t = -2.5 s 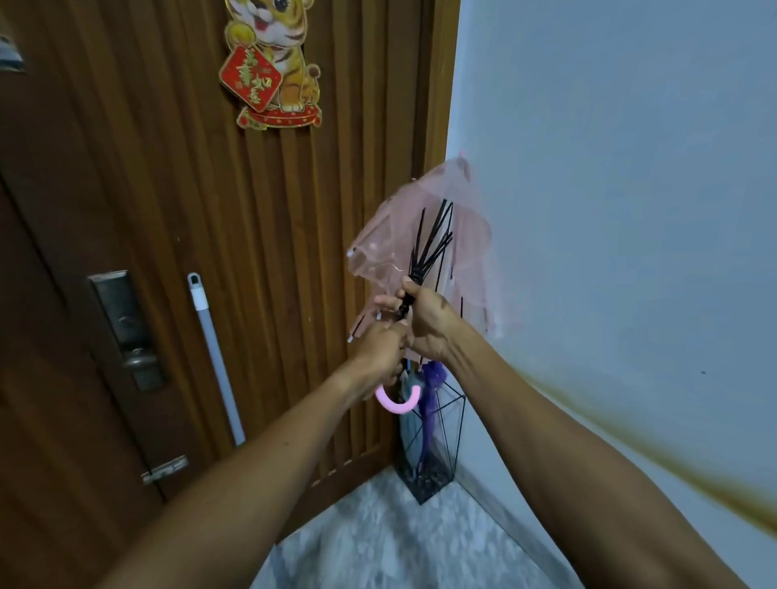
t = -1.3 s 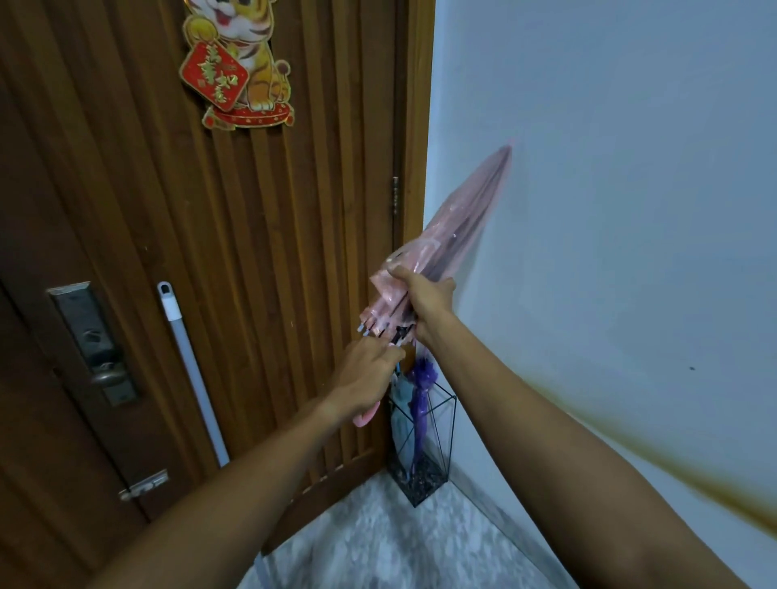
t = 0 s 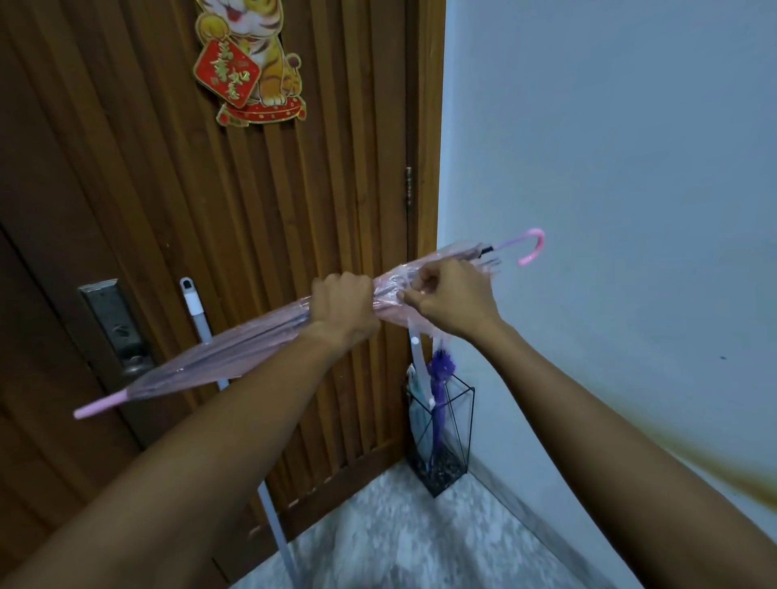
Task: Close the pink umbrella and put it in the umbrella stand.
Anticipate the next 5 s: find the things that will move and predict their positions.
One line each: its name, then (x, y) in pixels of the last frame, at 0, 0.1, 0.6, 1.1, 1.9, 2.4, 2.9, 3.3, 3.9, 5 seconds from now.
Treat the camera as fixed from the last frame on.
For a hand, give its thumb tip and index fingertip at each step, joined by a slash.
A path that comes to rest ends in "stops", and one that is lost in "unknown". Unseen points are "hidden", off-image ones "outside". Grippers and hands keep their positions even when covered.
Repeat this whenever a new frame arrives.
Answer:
pink umbrella: (313, 316) (314, 313) (349, 302) (351, 313) (368, 330) (361, 319) (366, 322) (383, 335) (358, 315) (367, 295)
left hand: (369, 310)/(362, 301) (365, 309)/(357, 300) (362, 300)/(346, 303) (367, 298)/(356, 302) (379, 319)/(401, 316) (380, 315)/(379, 295) (386, 318)/(402, 300) (419, 321)/(404, 299) (374, 305)/(372, 296) (380, 316)/(393, 291)
right hand: (402, 287)/(414, 290) (403, 284)/(410, 290) (401, 275)/(396, 288) (412, 279)/(415, 282) (395, 264)/(395, 257) (374, 273)/(396, 285) (392, 263)/(415, 276) (386, 276)/(401, 283) (394, 259)/(399, 270) (406, 256)/(403, 263)

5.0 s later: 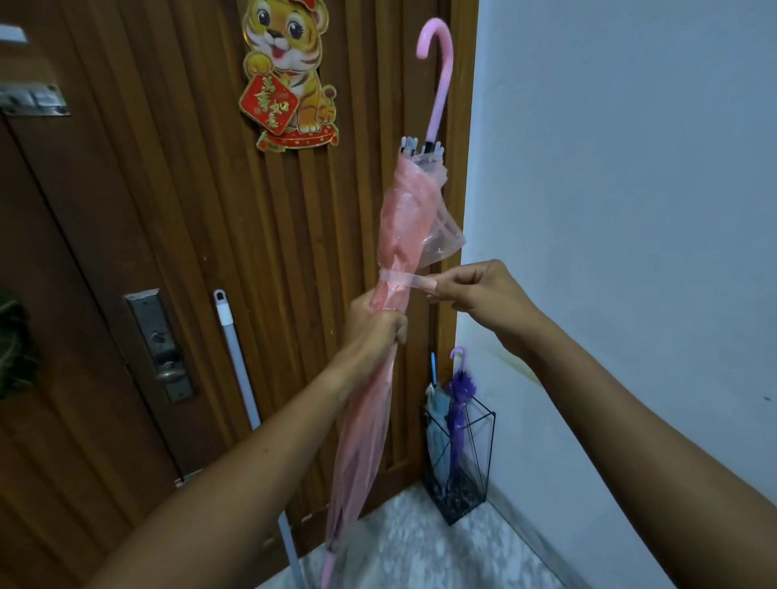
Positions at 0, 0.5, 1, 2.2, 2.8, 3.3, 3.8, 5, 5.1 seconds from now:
pink umbrella: (386, 316) (400, 331) (398, 315) (392, 331) (396, 329) (392, 330) (390, 332) (320, 356) (323, 358)
left hand: (397, 336)/(412, 313) (407, 337)/(435, 330) (418, 301)/(408, 275) (407, 293)/(401, 276) (405, 291)/(394, 266) (393, 299)/(389, 272) (384, 297)/(390, 274) (316, 323)/(338, 319) (317, 328)/(337, 323)
right hand: (424, 280)/(422, 287) (417, 280)/(422, 286) (410, 265)/(417, 277) (421, 268)/(413, 271) (419, 273)/(412, 273) (405, 278)/(404, 279) (396, 277)/(401, 271) (328, 316)/(337, 316) (331, 323)/(335, 319)

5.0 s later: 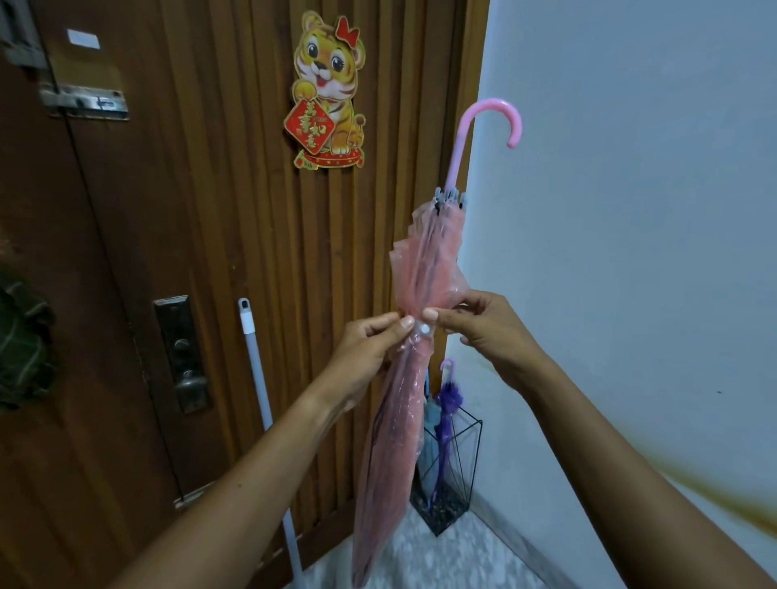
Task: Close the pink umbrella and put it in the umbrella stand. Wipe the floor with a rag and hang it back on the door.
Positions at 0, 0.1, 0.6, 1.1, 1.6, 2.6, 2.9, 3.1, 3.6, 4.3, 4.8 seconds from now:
pink umbrella: (415, 350) (417, 351) (450, 352) (489, 323) (469, 348) (454, 406) stops
green plaid rag: (31, 329) (31, 329) (31, 329) (31, 329) (31, 329) (31, 329) (31, 329) (31, 329) (31, 329) outside (118, 306)
left hand: (412, 321)/(423, 318) (410, 325)/(420, 322) (440, 326)/(449, 326) (484, 315)/(481, 312) (466, 344)/(468, 343) (448, 408)/(456, 402) (440, 393)/(438, 391) (421, 382)/(421, 378) (232, 387)/(245, 372) outside (110, 244)/(115, 243)
right hand: (429, 314)/(433, 314) (428, 320)/(434, 317) (455, 326)/(451, 325) (493, 315)/(491, 304) (475, 346)/(474, 343) (461, 407)/(467, 402) (457, 391)/(459, 388) (440, 381)/(437, 376) (293, 372)/(287, 366) outside/(18, 291) (135, 292)/(141, 268)

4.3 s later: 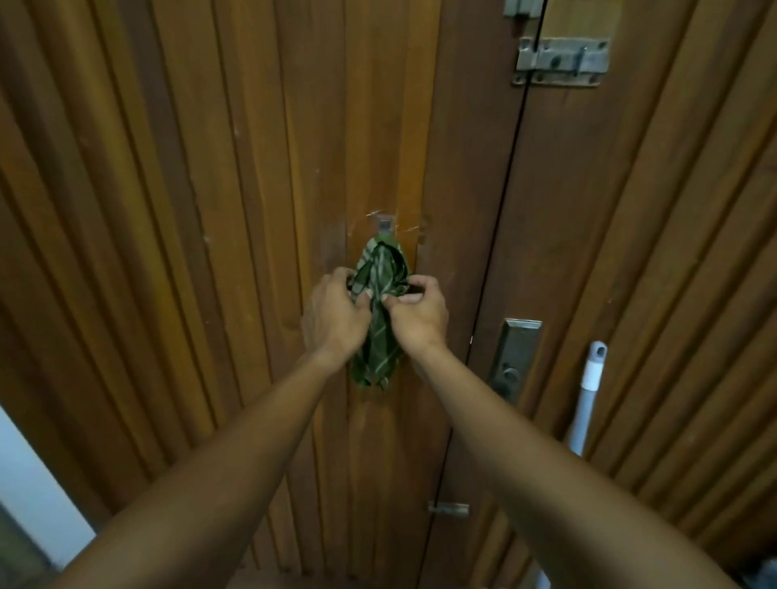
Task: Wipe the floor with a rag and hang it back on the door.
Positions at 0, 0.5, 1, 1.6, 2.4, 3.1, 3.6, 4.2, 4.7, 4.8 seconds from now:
green plaid rag: (379, 306) (526, 353) outside outside outside outside outside outside outside outside
left hand: (364, 286)/(350, 273) (538, 267)/(537, 264) outside outside outside outside outside outside outside outside
right hand: (387, 292)/(405, 281) (524, 325)/(539, 295) outside outside outside outside outside outside outside outside

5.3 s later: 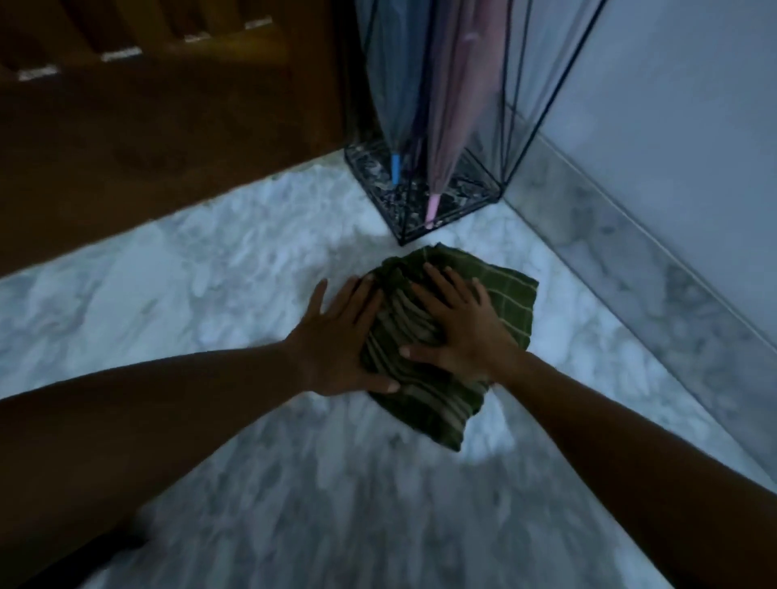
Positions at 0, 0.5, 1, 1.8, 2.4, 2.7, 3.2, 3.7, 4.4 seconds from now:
green plaid rag: (439, 338) (584, 394) (556, 500) (327, 368) hidden hidden hidden hidden hidden
left hand: (398, 383)/(379, 285) (540, 421)/(533, 314) (484, 543)/(520, 422) (267, 389)/(289, 286) unknown
right hand: (403, 347)/(410, 281) (550, 391)/(589, 328) (505, 511)/(547, 408) (346, 321)/(371, 267) unknown

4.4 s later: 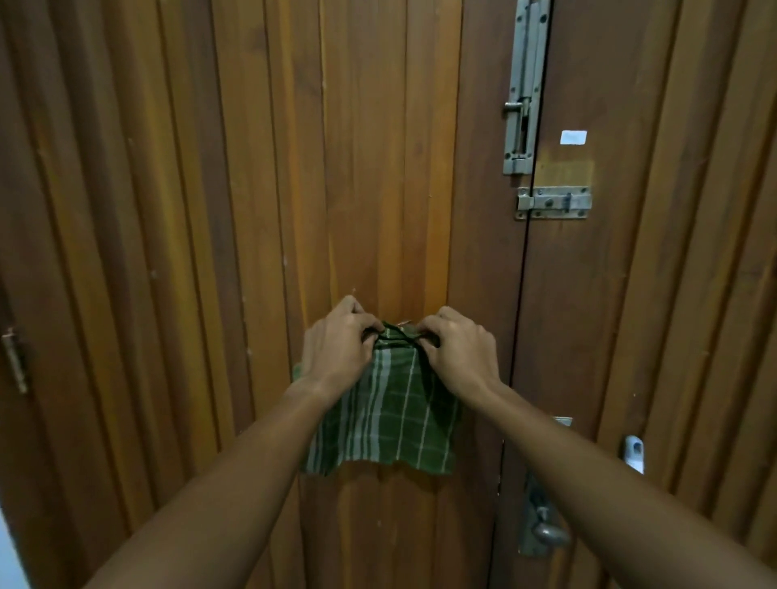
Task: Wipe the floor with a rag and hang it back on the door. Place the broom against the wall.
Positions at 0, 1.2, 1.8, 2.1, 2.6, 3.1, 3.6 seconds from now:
green plaid rag: (386, 401) (413, 427) (413, 427) (413, 427) hidden hidden hidden
broom with gray handle and orange head: (634, 459) (634, 459) (634, 459) outside outside hidden hidden
left hand: (377, 329)/(383, 322) (492, 506)/(493, 472) (641, 577)/(630, 570) outside outside unknown
right hand: (417, 334)/(415, 328) (529, 473)/(527, 463) (640, 525)/(633, 514) (657, 553)/(655, 551) outside unknown

